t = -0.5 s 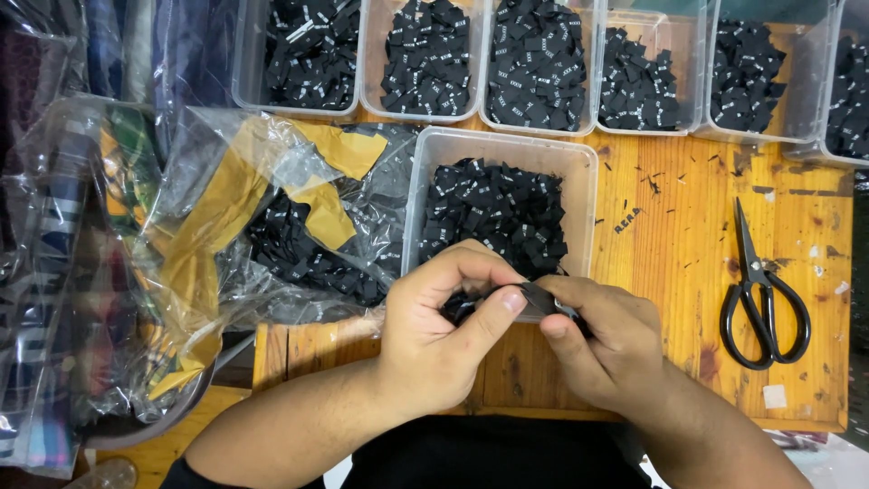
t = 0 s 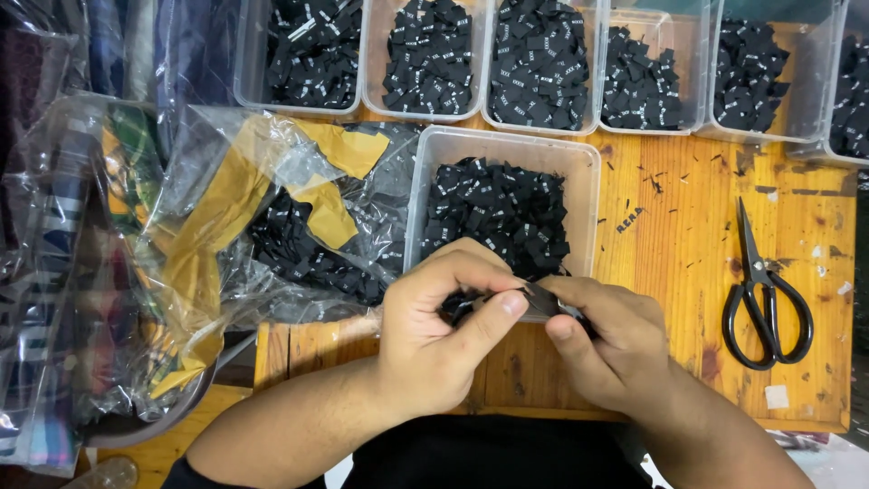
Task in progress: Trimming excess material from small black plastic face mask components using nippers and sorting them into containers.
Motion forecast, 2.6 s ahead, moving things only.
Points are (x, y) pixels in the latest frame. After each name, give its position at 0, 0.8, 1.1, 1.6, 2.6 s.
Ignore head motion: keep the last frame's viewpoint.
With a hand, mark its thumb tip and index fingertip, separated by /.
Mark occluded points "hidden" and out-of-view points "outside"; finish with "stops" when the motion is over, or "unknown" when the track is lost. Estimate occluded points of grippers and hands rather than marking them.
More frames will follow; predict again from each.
small metal nippers: (557, 307) (561, 308) (589, 294) (616, 270) (592, 312)
small black plastic piece: (525, 292) (534, 296) (539, 307) (559, 300) (535, 303)
handful of black plastic pieces: (460, 306) (461, 311) (480, 320) (484, 311) (472, 306)
left hand: (516, 294)/(517, 293) (527, 301)/(524, 305) (557, 322)/(553, 283) (562, 326)/(554, 291) (540, 308)/(533, 304)
right hand: (554, 329)/(533, 293) (554, 326)/(536, 297) (563, 314)/(551, 291) (589, 284)/(575, 295) (548, 326)/(557, 320)

